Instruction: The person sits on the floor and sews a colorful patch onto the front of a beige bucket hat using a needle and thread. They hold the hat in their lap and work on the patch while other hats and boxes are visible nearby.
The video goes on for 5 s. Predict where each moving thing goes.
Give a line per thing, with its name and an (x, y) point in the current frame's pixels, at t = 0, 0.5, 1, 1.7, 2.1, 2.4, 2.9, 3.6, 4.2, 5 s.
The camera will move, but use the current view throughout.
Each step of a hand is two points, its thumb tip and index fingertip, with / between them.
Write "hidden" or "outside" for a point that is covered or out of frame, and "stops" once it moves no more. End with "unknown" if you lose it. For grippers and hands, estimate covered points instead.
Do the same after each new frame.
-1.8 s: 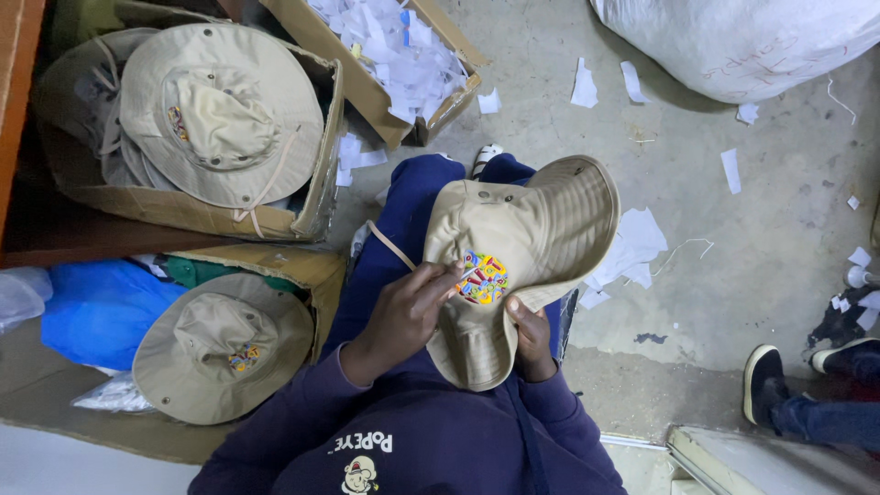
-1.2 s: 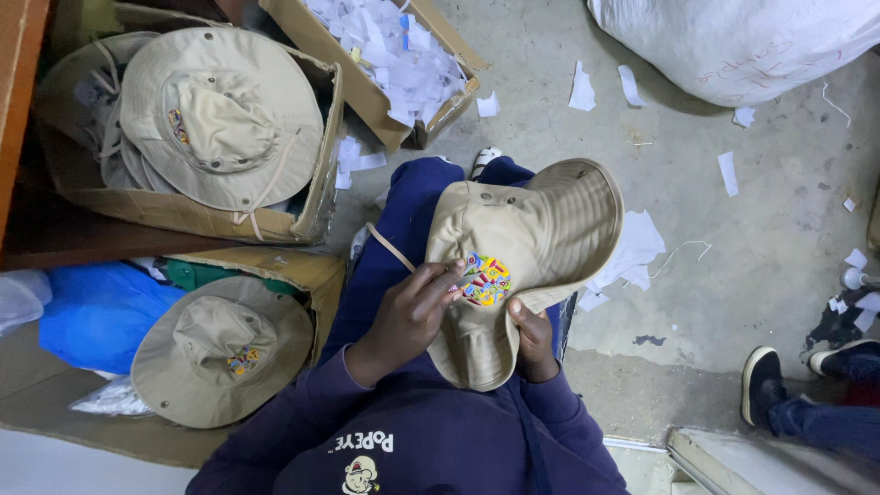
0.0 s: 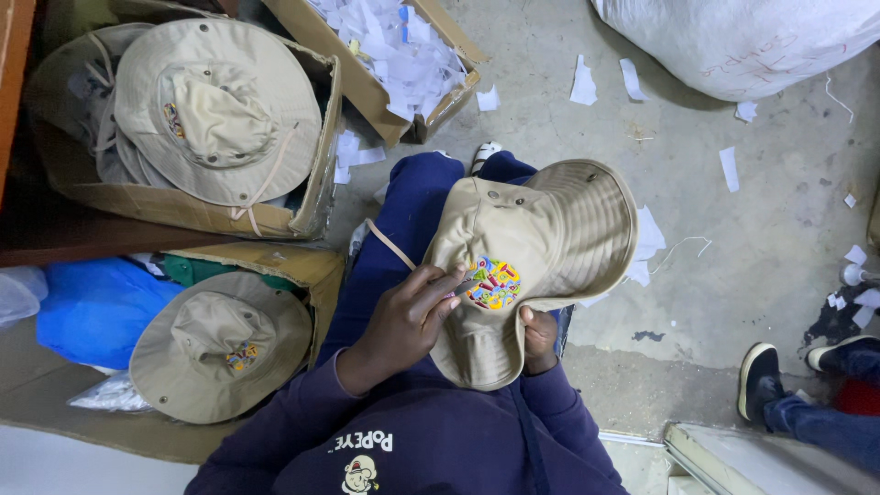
left hand: (461, 305)/(470, 281) (461, 307)/(469, 278) (467, 306)/(472, 276) (469, 308)/(473, 276) (462, 308)/(470, 280) (467, 309)/(473, 282) (465, 309)/(468, 278) (464, 309)/(469, 280) (467, 307)/(469, 277) (463, 301)/(455, 266)

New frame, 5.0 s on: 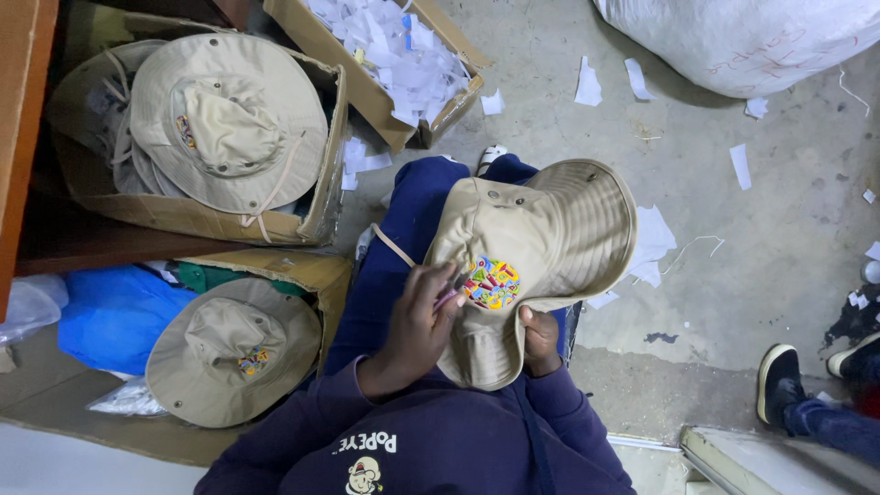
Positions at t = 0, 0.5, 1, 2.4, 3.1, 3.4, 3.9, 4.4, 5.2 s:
small pink thread snips: (448, 296) (455, 280) (433, 277) (462, 280) (457, 272) (455, 275) (455, 275) (460, 290) (460, 292)
left hand: (464, 304)/(456, 270) (464, 282)/(471, 274) (451, 296)/(442, 262) (455, 297)/(475, 266) (446, 284)/(469, 271) (447, 290)/(465, 268) (452, 290)/(467, 269) (457, 311)/(469, 279) (459, 313)/(469, 273)
right hand: (528, 309)/(506, 292) (520, 316)/(501, 295) (522, 311)/(499, 287) (529, 322)/(513, 287) (526, 318)/(508, 284) (527, 316)/(509, 284) (525, 312)/(506, 284) (510, 319)/(498, 281) (510, 323)/(492, 286)

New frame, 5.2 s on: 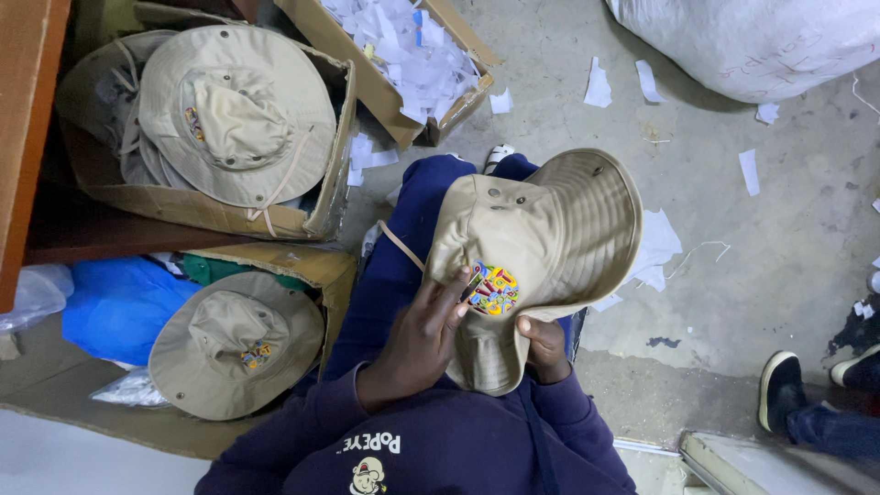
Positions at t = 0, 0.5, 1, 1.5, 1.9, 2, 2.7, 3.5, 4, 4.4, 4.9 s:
small pink thread snips: (469, 289) (468, 289) (465, 292) (467, 287) (468, 286) (468, 286) (453, 267) (452, 258) (449, 256) (449, 255) (448, 247)
left hand: (468, 310)/(479, 270) (469, 310)/(477, 269) (465, 304)/(475, 273) (469, 302)/(473, 270) (473, 299)/(480, 272) (471, 298)/(478, 271) (451, 292)/(475, 270) (451, 286)/(474, 269) (449, 282)/(474, 268) (451, 281)/(468, 273) (447, 274)/(468, 269)

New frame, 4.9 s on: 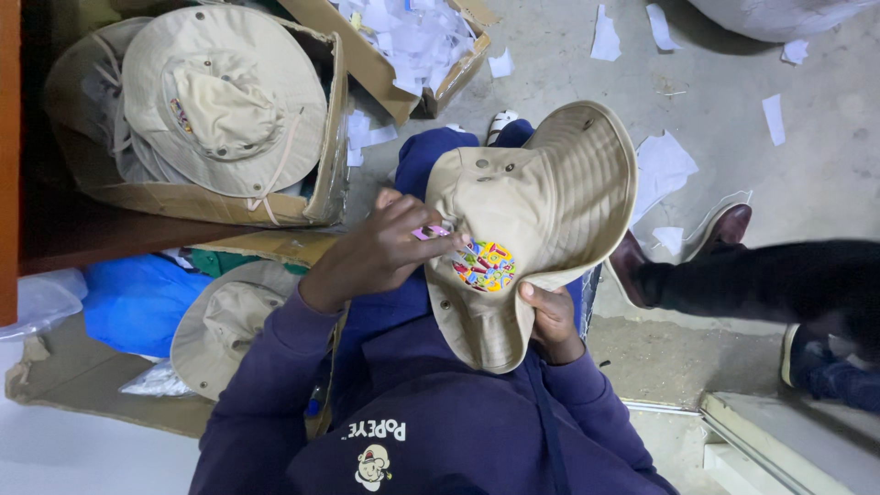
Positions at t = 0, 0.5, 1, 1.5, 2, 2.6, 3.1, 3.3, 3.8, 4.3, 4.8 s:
beige bucket hat with colorful patch: (520, 230) (512, 233) (461, 222) (486, 215) (539, 253) (563, 249) (536, 254) (536, 255) (533, 252) (536, 253) (528, 253)
small pink thread snips: (439, 232) (415, 232) (408, 210) (402, 188) (461, 228) (476, 267) (463, 280) (462, 278) stops
left hand: (440, 261)/(461, 255) (446, 248)/(427, 184) (405, 203)/(405, 202) (426, 191)/(405, 212) (473, 231)/(476, 215) (492, 301)/(506, 253) (481, 312)/(497, 280) (480, 310)/(498, 280) (477, 305)/(494, 279) (480, 309)/(498, 278) (470, 307)/(491, 285)
right hand: (521, 294)/(511, 260) (514, 294)/(506, 261) (649, 307)/(757, 304) outside (830, 327)/outside (569, 303)/(568, 245) (553, 299)/(535, 258) (551, 298)/(535, 260) (550, 300)/(540, 262) (547, 304)/(532, 269) (543, 296)/(529, 268)

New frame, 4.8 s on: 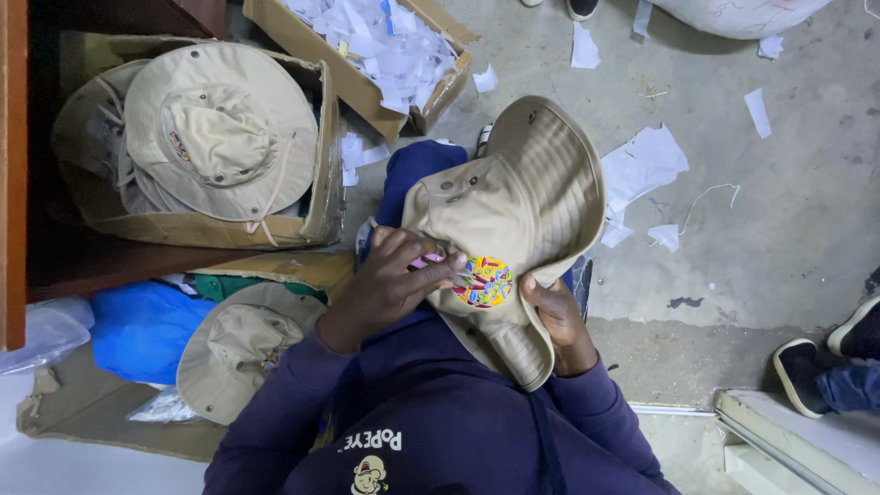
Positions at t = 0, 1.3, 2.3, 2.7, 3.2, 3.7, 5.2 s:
small pink thread snips: (436, 260) (434, 266) (431, 269) (430, 267) (453, 278) (441, 276) (457, 287)
right hand: (523, 280)/(510, 255) (526, 289)/(512, 258) (527, 278)/(507, 249) (529, 280)/(509, 253) (525, 278)/(510, 251) (526, 280)/(510, 253) (540, 285)/(516, 258)

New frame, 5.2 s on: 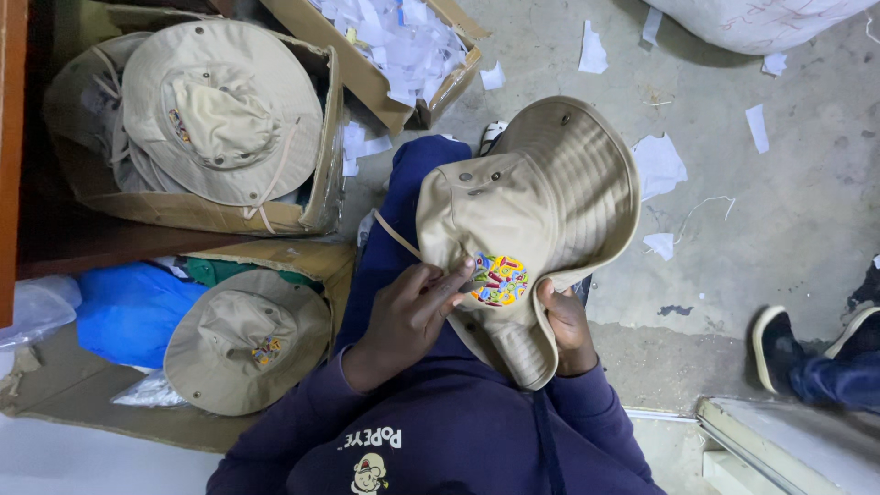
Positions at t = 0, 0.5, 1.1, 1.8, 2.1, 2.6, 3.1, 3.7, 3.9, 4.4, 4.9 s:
small pink thread snips: (466, 286) (469, 286) (467, 285) (442, 268) (444, 269) (441, 267) (458, 281) (438, 266) stops
left hand: (464, 303)/(476, 275) (463, 302)/(478, 270) (465, 301)/(477, 272) (454, 295)/(469, 276) (457, 299)/(471, 271) (452, 295)/(467, 271) (455, 297)/(469, 267) (442, 286)/(473, 273) (441, 285)/(469, 274) (453, 295)/(475, 276) (443, 283)/(473, 273)
right hand: (546, 288)/(523, 259) (544, 286)/(525, 253) (542, 283)/(521, 255) (537, 291)/(517, 269) (531, 289)/(512, 260) (528, 284)/(509, 257) (523, 291)/(505, 267) (530, 286)/(518, 258) stops

